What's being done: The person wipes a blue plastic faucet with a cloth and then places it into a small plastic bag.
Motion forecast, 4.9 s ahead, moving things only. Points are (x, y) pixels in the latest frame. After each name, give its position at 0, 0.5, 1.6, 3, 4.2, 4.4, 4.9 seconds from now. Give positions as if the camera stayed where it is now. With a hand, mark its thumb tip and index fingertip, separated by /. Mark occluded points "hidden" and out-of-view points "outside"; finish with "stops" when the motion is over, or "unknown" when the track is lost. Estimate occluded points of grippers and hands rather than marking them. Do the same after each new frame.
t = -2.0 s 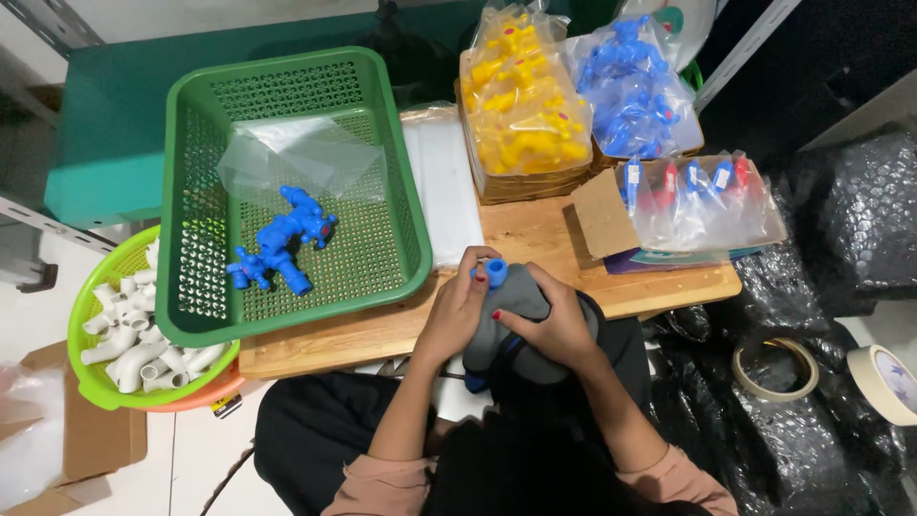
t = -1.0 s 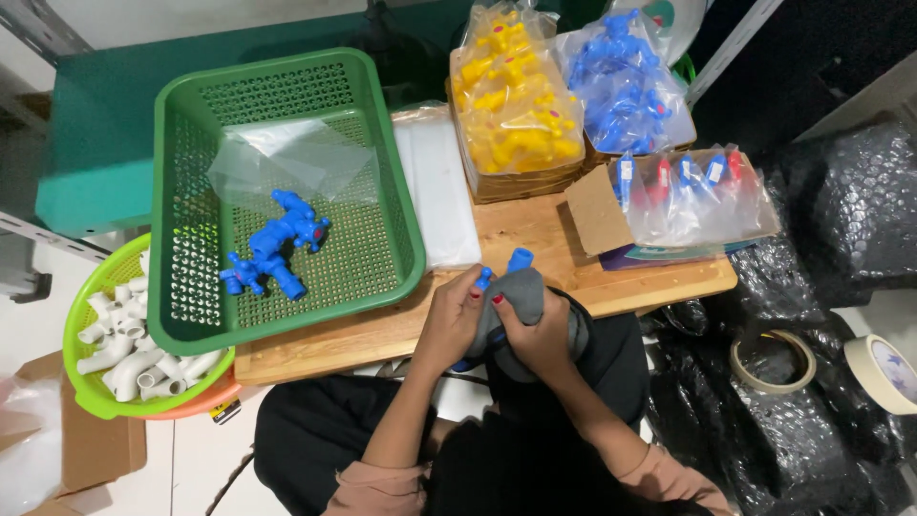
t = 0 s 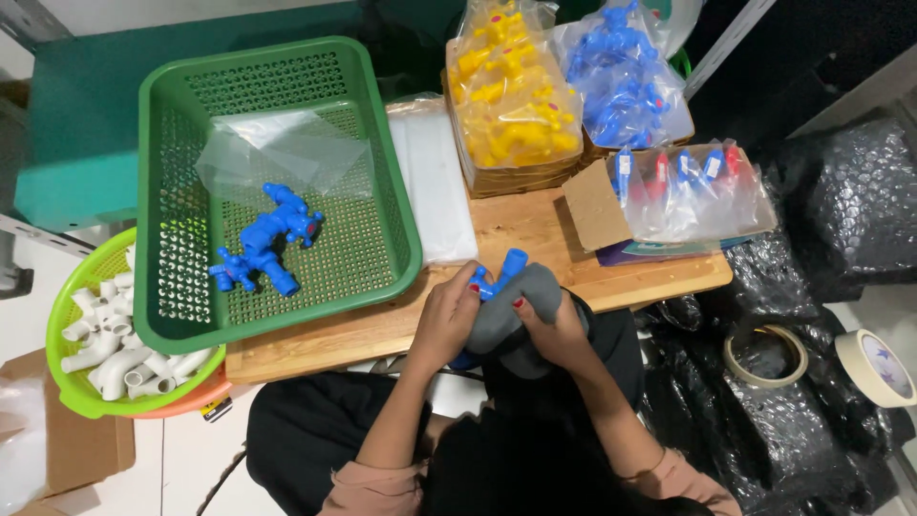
blue plastic faucet: (500, 278) (499, 291) (473, 279) (492, 275) (508, 276) (509, 276) (499, 267)
gray cloth: (516, 314) (518, 337) (547, 317) (520, 302) (536, 298) (537, 306) (533, 296)
left hand: (477, 290)/(488, 288) (479, 294)/(497, 283) (490, 294)/(472, 268) (488, 298)/(491, 242) (506, 300)/(505, 250) (503, 296)/(501, 244) (492, 290)/(492, 239)
right hand: (509, 300)/(537, 293) (516, 309)/(539, 290) (587, 306)/(603, 288) (524, 279)/(525, 263) (560, 258)/(548, 254) (543, 275)/(536, 262) (524, 288)/(521, 285)

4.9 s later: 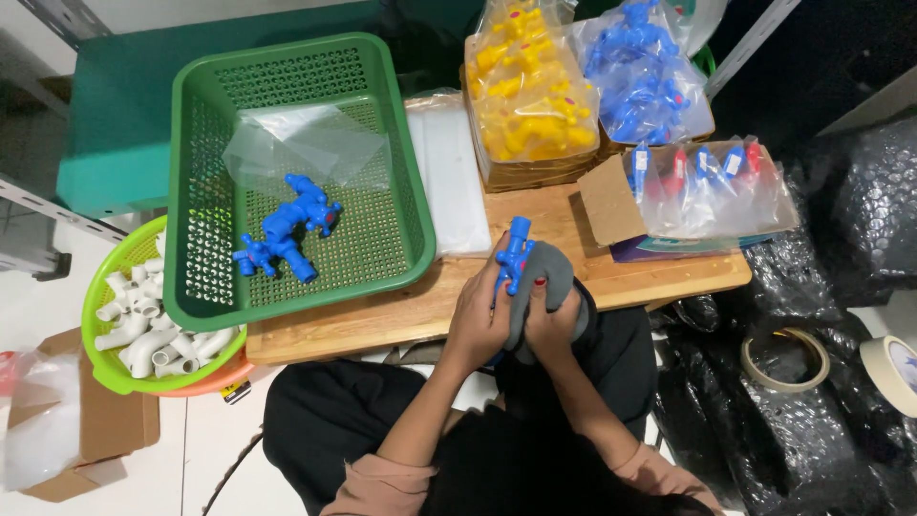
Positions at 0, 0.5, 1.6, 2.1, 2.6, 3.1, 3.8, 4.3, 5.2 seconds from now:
blue plastic faucet: (514, 258) (511, 264) (493, 262) (495, 264) (482, 262) (504, 258) (513, 284) (505, 294) (493, 264)
gray cloth: (547, 290) (549, 294) (564, 297) (550, 301) (564, 290) (549, 282) (557, 286) (533, 308) (521, 274)
left hand: (507, 280)/(508, 229) (505, 283)/(509, 240) (504, 280)/(476, 253) (505, 283)/(491, 252) (493, 275)/(481, 242) (484, 292)/(501, 270) (504, 290)/(515, 292) (496, 291)/(517, 290) (490, 281)/(500, 256)
right hand: (539, 280)/(536, 278) (531, 294)/(550, 283) (529, 274)/(534, 265) (534, 282)/(533, 270) (595, 260)/(587, 260) (520, 317)/(515, 273) (581, 234)/(591, 245) (539, 295)/(530, 273) (504, 288)/(531, 245)

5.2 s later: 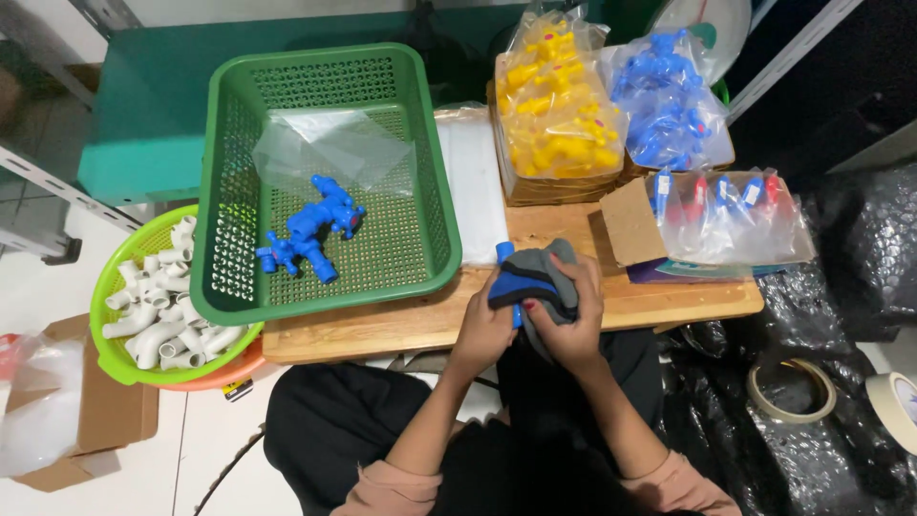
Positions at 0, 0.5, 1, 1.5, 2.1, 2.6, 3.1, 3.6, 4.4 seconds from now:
blue plastic faucet: (509, 275) (506, 264) (519, 273) (529, 271) (527, 279) stops
gray cloth: (540, 287) (543, 285) (601, 271) (577, 258) (603, 249) stops
small clear plastic bag: (335, 149) (335, 149) (335, 149) (335, 149) (335, 149) (344, 143) (356, 154) (352, 180) (494, 250)
left hand: (507, 292)/(517, 268) (503, 276)/(506, 273) (526, 274)/(521, 276) (547, 281)/(497, 251) (384, 222)/(367, 222) (327, 238)/(319, 234) (306, 238)/(304, 210) (338, 259)/(337, 231) (515, 270)/(481, 251)
right hand: (524, 299)/(552, 259) (533, 290)/(562, 295) (593, 275)/(645, 271) (560, 230)/(574, 200) (350, 181)/(344, 163) (394, 181)/(384, 165) (376, 135)/(381, 132) (387, 161)/(394, 156) (491, 214)/(507, 229)

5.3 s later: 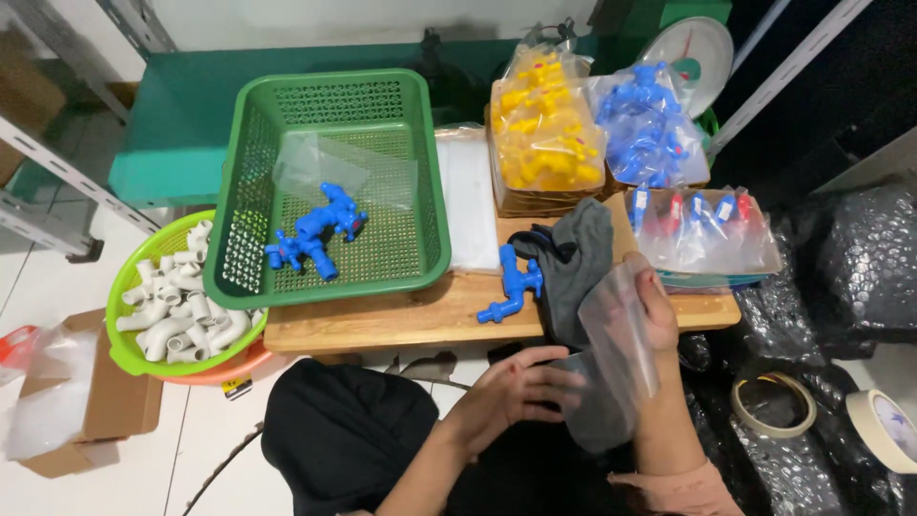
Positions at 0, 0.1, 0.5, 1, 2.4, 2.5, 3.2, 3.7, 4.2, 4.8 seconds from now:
small clear plastic bag: (608, 358) (593, 362) (531, 338) (500, 330) (449, 359) (450, 360) (477, 355) (499, 390) (488, 386) (502, 342)
left hand: (519, 370)/(568, 356) (538, 380)/(534, 336) (475, 362)/(427, 295) (436, 366)/(393, 299) (472, 385)/(444, 333) (482, 396)/(454, 334) (458, 361)/(462, 316) (496, 372)/(495, 375) (504, 344)/(507, 346) (506, 275)/(511, 277)
right hand: (644, 272)/(639, 291) (650, 273)/(641, 292) (607, 254)/(614, 275) (579, 257)/(589, 276) (467, 407)/(471, 378) (472, 411)/(483, 390) (508, 327)/(511, 330) (518, 325)/(513, 330) (512, 304)/(506, 300) (556, 251)/(511, 256)

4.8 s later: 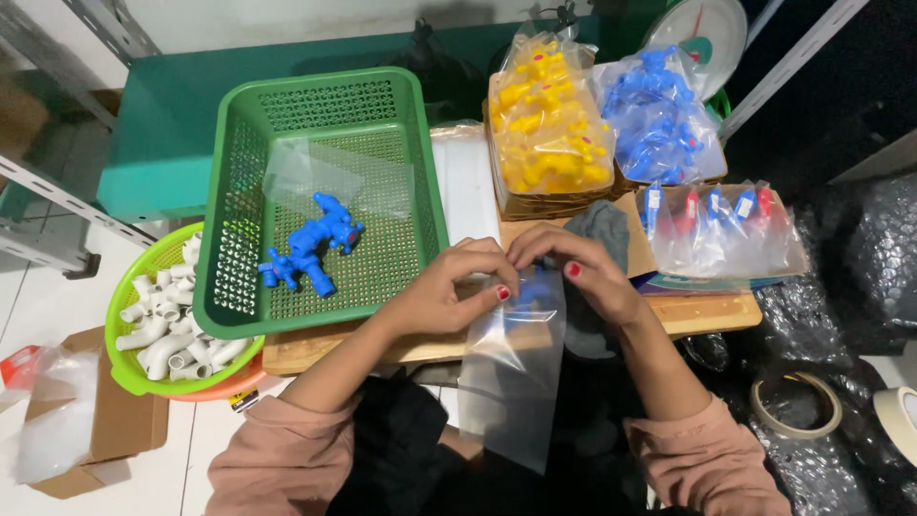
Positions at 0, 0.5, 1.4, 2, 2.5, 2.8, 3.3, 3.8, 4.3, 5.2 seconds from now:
blue plastic faucet: (532, 290) (532, 290) (532, 290) (539, 247) (589, 233) (548, 244) (503, 258) (513, 251) (493, 267) (474, 275)
small clear plastic bag: (512, 365) (486, 335) (508, 294) (496, 295) (503, 316) (502, 319) (479, 329) (488, 322) (477, 321) (483, 308)
left hand: (514, 294)/(519, 294) (496, 286)/(508, 300) (505, 312)/(518, 271) (485, 318)/(508, 273) (492, 323)/(522, 296) (500, 316)/(520, 285) (510, 308)/(521, 283) (503, 335)/(520, 287) (508, 304)/(520, 258) (470, 267)/(494, 252)
right hand: (567, 267)/(518, 270) (531, 285)/(534, 296) (561, 242)/(551, 222) (557, 267)/(553, 230) (617, 236)/(612, 212) (574, 253)/(569, 227) (532, 274)/(509, 228) (553, 259)/(532, 225) (529, 279)/(503, 249) (534, 301)/(524, 302)

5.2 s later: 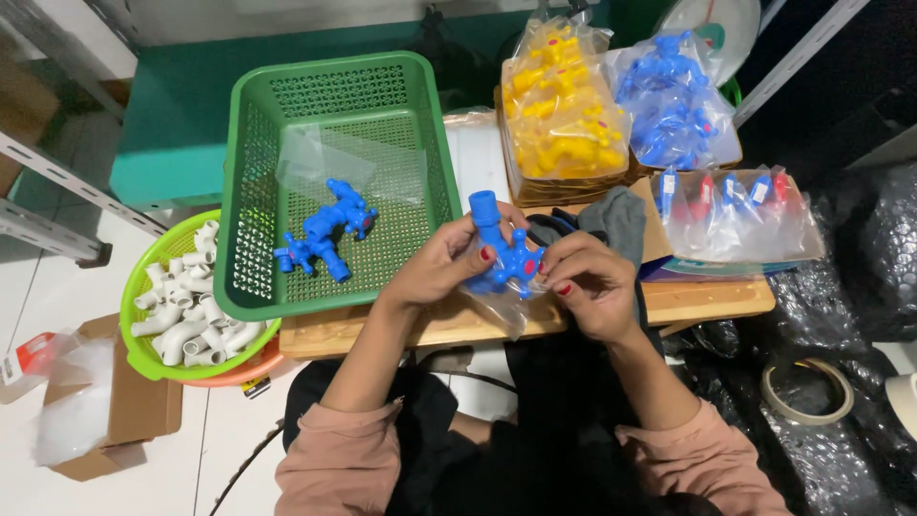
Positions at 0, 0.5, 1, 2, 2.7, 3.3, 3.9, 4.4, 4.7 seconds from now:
blue plastic faucet: (500, 255) (493, 255) (486, 251) (513, 254) (501, 239) (512, 244) (526, 282) (557, 302) (571, 302)
small clear plastic bag: (504, 291) (499, 289) (504, 283) (518, 274) (497, 285) (496, 290) (503, 309) (542, 312) (554, 318)
left hand: (493, 249)/(515, 236) (493, 235)/(508, 234) (469, 233)/(483, 236) (490, 259)/(539, 207) (512, 228)/(516, 225) (513, 224)/(513, 230) (520, 263)/(516, 270) (549, 298)/(534, 294) (554, 299)/(547, 288)
right hand: (556, 284)/(545, 286) (541, 278)/(535, 280) (537, 282)/(532, 285) (552, 247)/(548, 244) (529, 257)/(530, 257) (543, 222)/(539, 230) (549, 230)/(541, 232) (581, 223)/(568, 229) (575, 290)/(562, 249)

